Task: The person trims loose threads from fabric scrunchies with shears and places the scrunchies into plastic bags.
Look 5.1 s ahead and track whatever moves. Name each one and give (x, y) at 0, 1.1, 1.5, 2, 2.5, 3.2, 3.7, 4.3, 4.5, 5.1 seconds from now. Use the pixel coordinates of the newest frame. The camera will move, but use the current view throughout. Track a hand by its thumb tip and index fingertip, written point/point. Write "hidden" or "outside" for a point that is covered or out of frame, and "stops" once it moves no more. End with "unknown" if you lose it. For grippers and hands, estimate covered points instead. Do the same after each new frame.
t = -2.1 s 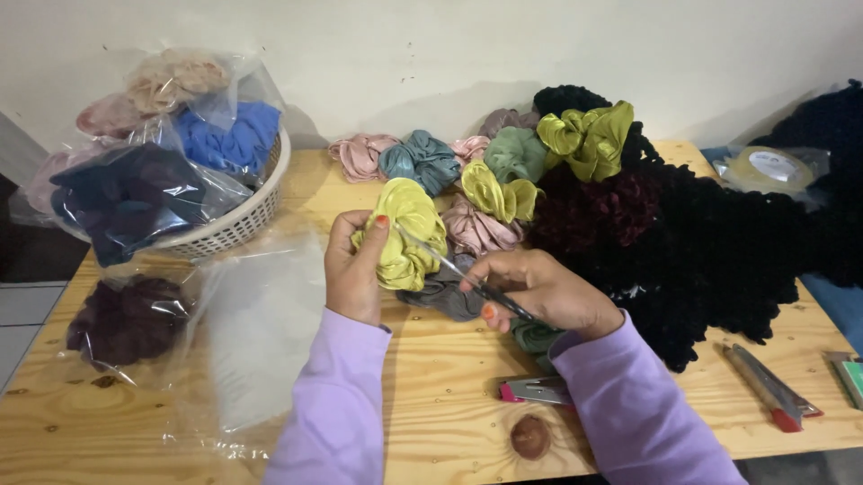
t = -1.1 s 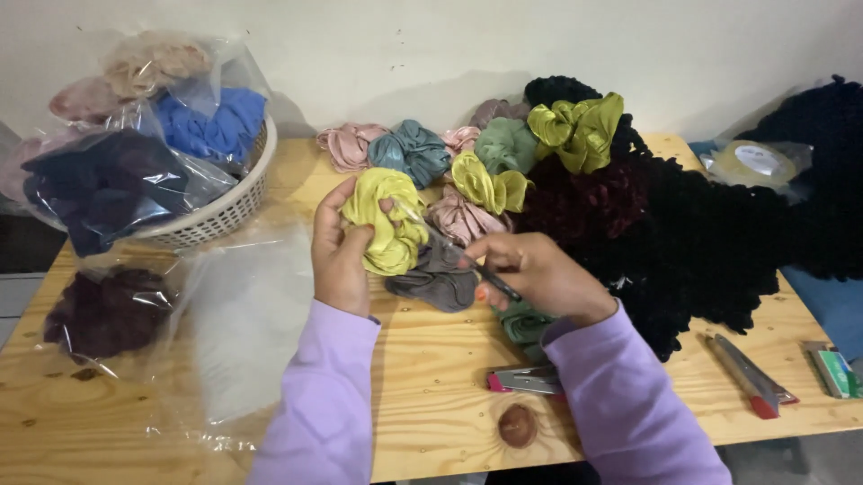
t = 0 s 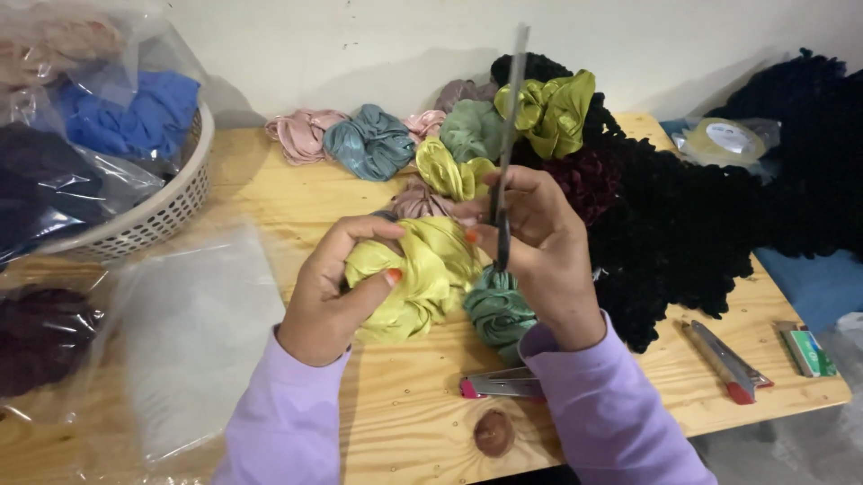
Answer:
yellow-green satin scrunchie: (415, 276) (354, 234) (354, 225) (354, 224) (354, 226) (362, 225) (358, 222) (361, 222) (361, 223) (344, 223)
black-handled metal shears: (506, 175) (418, 277) (421, 263) (420, 276) (439, 257) (441, 254) (435, 269) (432, 267) stops
left hand: (392, 272)/(389, 227) (316, 215)/(311, 231) (316, 224)/(297, 209) (307, 232)/(304, 183) (306, 236)/(307, 211) (341, 232)/(331, 213) (338, 231)/(331, 204) (337, 231)/(327, 201) (335, 228)/(327, 198) (324, 214)/(302, 209)
right hand: (460, 226)/(483, 173) (432, 327)/(412, 279) (433, 307)/(417, 270) (437, 323)/(417, 285) (455, 306)/(434, 265) (455, 300)/(440, 267) (452, 314)/(434, 283) (450, 307)/(431, 282) (449, 304)/(430, 277) (442, 308)/(417, 267)

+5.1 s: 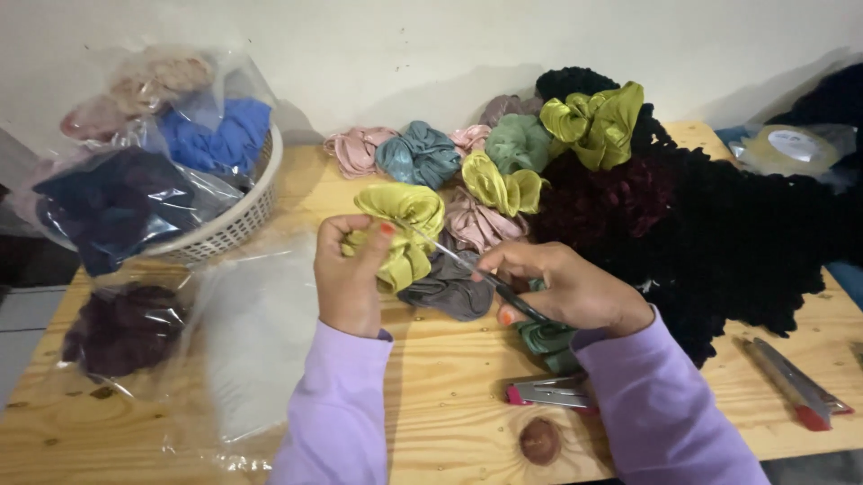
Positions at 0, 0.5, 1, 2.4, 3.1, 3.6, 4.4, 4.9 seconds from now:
yellow-green satin scrunchie: (401, 233) (396, 234) (401, 231) (403, 231) (466, 289) (479, 285) (478, 287) (468, 276)
black-handled metal shears: (479, 273) (485, 274) (485, 270) (495, 281) (527, 240) (551, 195) (542, 198) (516, 225)
left hand: (384, 224)/(364, 220) (380, 232)/(367, 237) (381, 236)/(365, 231) (377, 228)/(364, 205) (451, 284)/(438, 261) (455, 284)/(471, 267) (452, 283)/(457, 272) (446, 271)/(449, 283)
right hand: (493, 315)/(469, 275) (493, 313)/(473, 278) (501, 317)/(485, 291) (514, 342)/(472, 286) (494, 271)/(520, 215) (505, 249)/(532, 203) (500, 253)/(524, 208) (484, 266)/(510, 205)

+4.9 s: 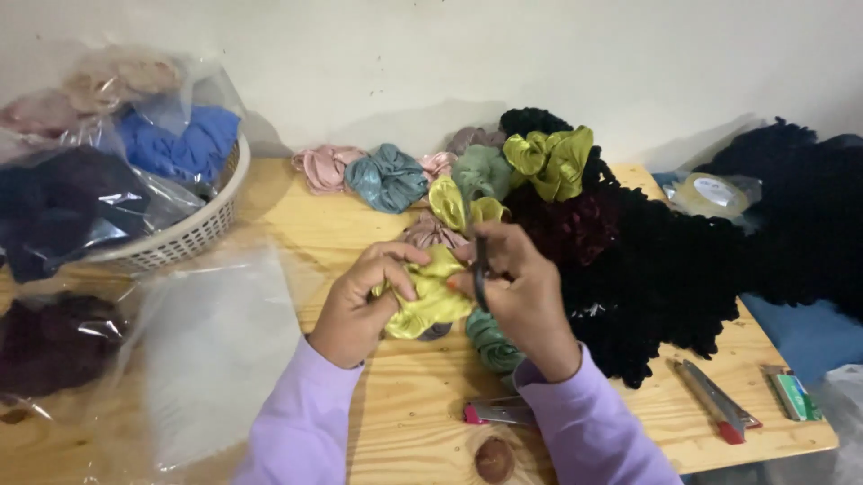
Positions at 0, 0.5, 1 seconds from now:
yellow-green satin scrunchie: (429, 292) (434, 316) (418, 283)
black-handled metal shears: (476, 245) (489, 236) (489, 228)
left hand: (408, 287)/(410, 299) (434, 319)/(419, 272) (409, 291)/(428, 272)
right hand: (444, 283)/(471, 227) (452, 274)/(475, 234) (455, 265)/(475, 222)

